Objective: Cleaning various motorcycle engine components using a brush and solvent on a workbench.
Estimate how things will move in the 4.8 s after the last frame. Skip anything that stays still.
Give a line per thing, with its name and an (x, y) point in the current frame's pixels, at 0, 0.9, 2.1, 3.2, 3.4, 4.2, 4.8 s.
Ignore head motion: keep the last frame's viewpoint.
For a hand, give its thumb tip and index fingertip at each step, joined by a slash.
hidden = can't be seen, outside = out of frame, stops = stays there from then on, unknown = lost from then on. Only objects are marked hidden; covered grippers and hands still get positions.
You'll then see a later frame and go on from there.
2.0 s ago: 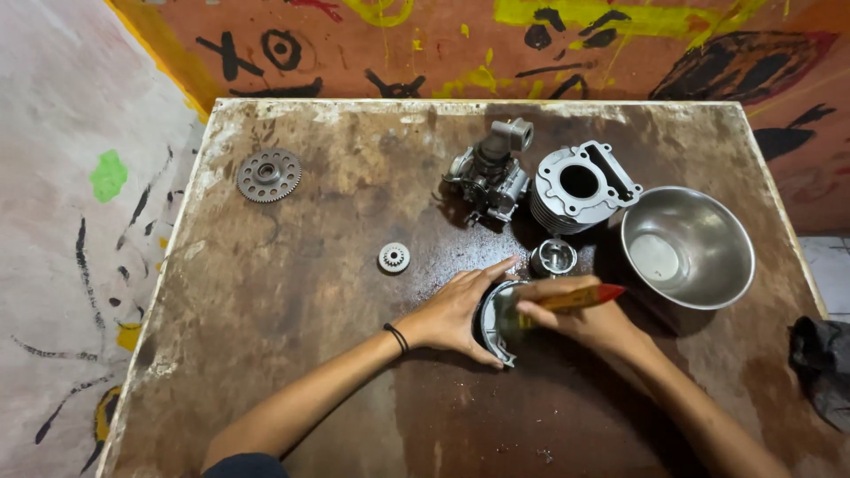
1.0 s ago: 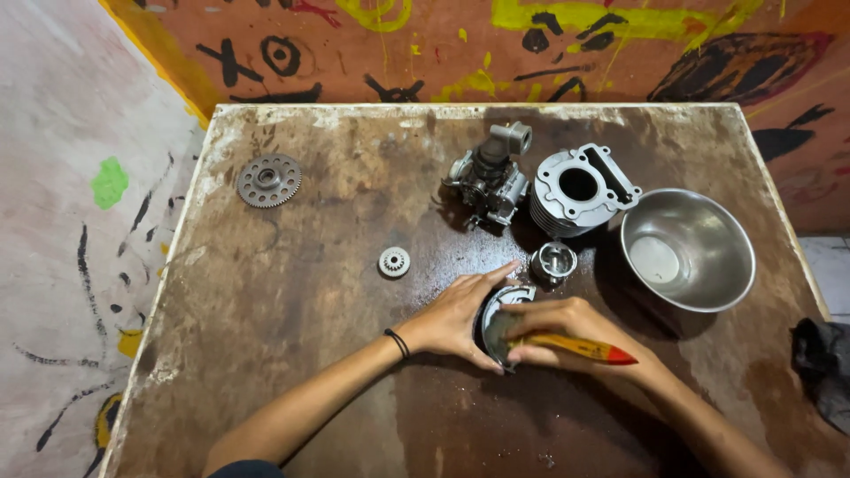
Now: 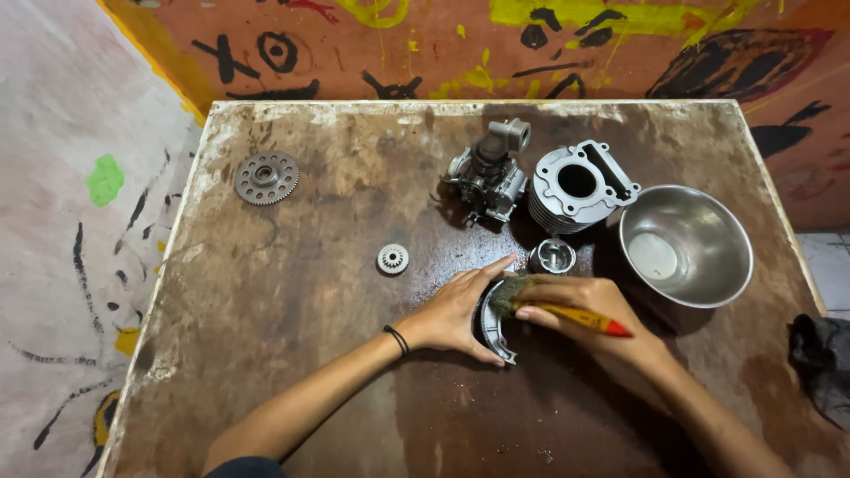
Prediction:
yellow paintbrush with red tip: (558, 311) (554, 334) (563, 325) (563, 319) (563, 327) (716, 246) (700, 232)
right hand: (522, 324)/(517, 304) (520, 342)/(515, 319) (523, 334)/(514, 294) (526, 321)/(517, 311) (526, 325)/(515, 317) (674, 237)/(670, 219) (671, 238)/(676, 236)

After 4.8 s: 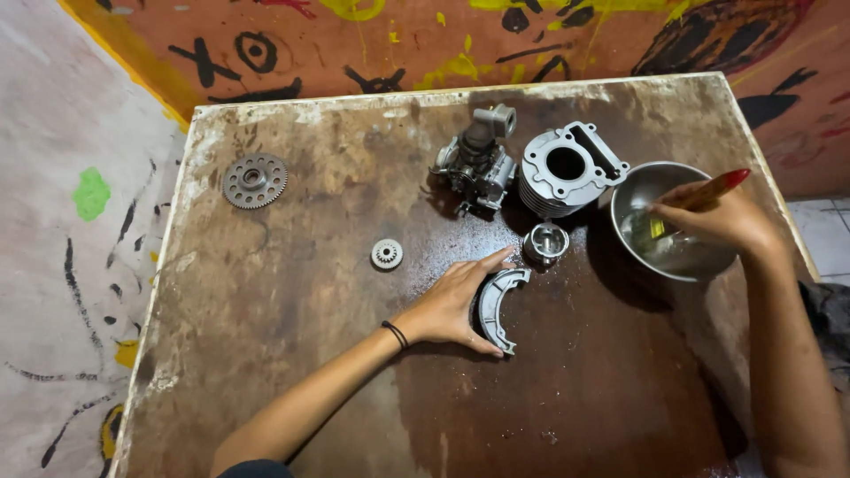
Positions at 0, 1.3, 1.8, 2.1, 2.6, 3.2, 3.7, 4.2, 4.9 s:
yellow paintbrush with red tip: (688, 203) (556, 298) (560, 274) (557, 278) (566, 290) (562, 290) (563, 288) (537, 282) (526, 293)
right hand: (660, 212)/(664, 209) (523, 291)/(511, 289) (524, 278)/(513, 276) (527, 283)/(515, 282) (530, 284)/(517, 280) (527, 292)/(514, 290) (532, 291)/(524, 283) (514, 312)/(512, 295) (507, 305)/(507, 290)

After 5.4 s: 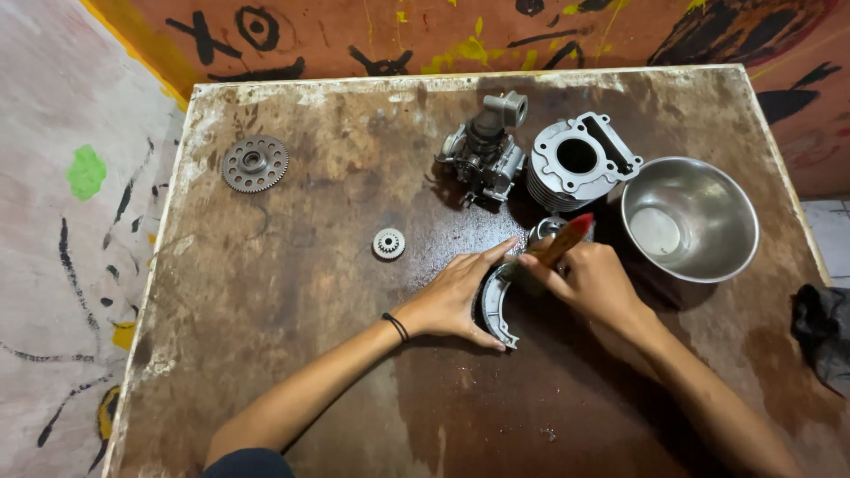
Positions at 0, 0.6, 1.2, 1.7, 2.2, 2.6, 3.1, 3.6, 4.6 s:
yellow paintbrush with red tip: (555, 248) (528, 296) (531, 280) (533, 333) (532, 335) (533, 324) (532, 320) (529, 302) (524, 307)
right hand: (521, 273)/(527, 265) (509, 299)/(515, 286) (511, 305)/(511, 290) (520, 354)/(511, 338) (521, 354)/(509, 336) (521, 343)/(509, 326) (517, 341)/(511, 325) (515, 330)/(510, 313) (508, 330)/(501, 314)

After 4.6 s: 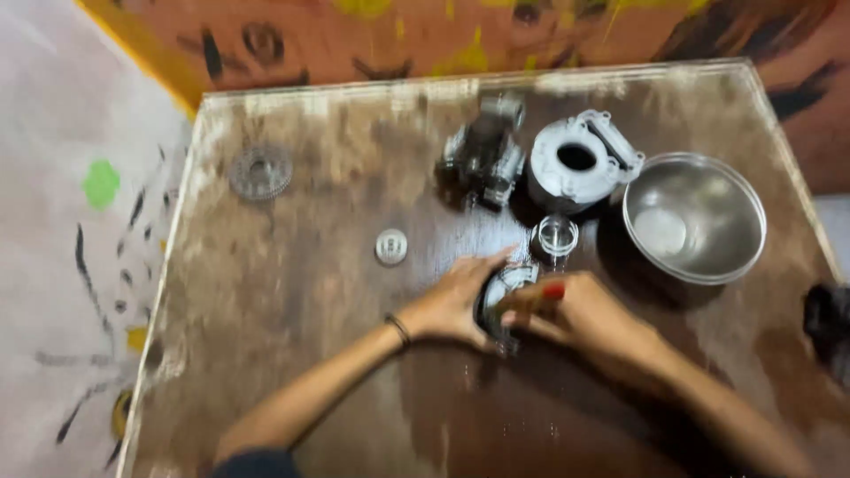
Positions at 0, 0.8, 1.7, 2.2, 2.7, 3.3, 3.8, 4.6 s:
yellow paintbrush with red tip: (525, 304) (534, 278) (542, 267) (526, 296) (534, 267) (526, 309) (531, 281) (538, 331)
right hand: (509, 328)/(502, 312) (511, 294)/(509, 273) (514, 284)/(515, 265) (506, 317)/(501, 302) (510, 295)/(509, 277) (507, 320)/(500, 303) (508, 307)/(501, 287) (526, 361)/(505, 341)

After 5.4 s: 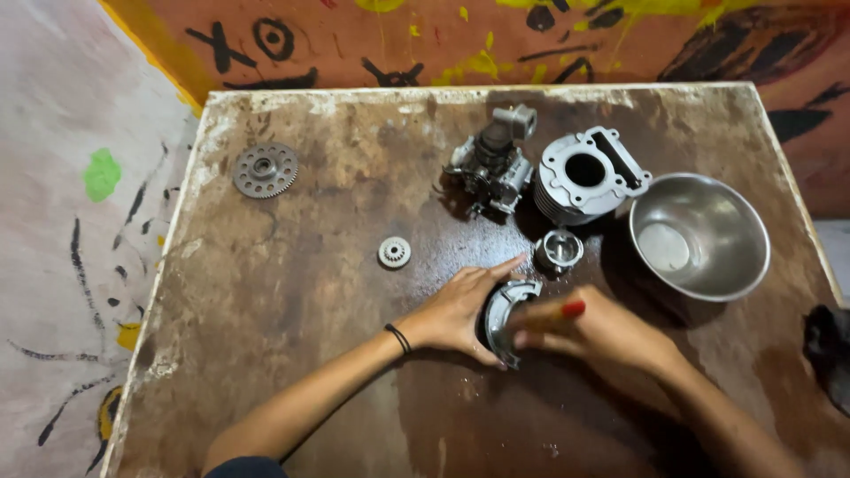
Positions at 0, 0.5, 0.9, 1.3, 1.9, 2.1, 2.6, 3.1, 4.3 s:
yellow paintbrush with red tip: (542, 321) (539, 298) (542, 304) (541, 303) (538, 301) (537, 318) (541, 292) (535, 313) (540, 299)
right hand: (522, 339)/(505, 320) (519, 320)/(510, 301) stops

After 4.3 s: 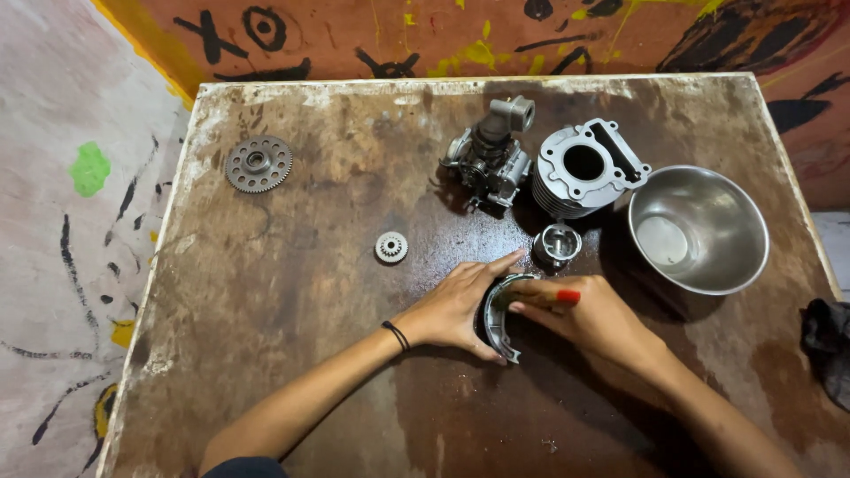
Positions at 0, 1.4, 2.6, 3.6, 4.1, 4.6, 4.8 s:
yellow paintbrush with red tip: (541, 297) (525, 330) (543, 344) (548, 320) (574, 291) (548, 268) (537, 280)
curved metal brake shoe: (493, 316) (490, 311) (499, 308) (495, 292) (499, 291) (481, 284) (479, 277)
left hand: (499, 367)/(519, 251) (496, 365)/(518, 251) (492, 361)/(519, 248) (500, 348)/(482, 301) (494, 345)/(485, 315) (480, 335)/(475, 312) (490, 331)/(480, 301)
right hand: (518, 319)/(507, 299) (509, 336)/(503, 315) (516, 349)/(512, 336) (524, 336)/(514, 315) (536, 319)/(523, 303) (518, 277)/(510, 267) (503, 292)/(498, 277)

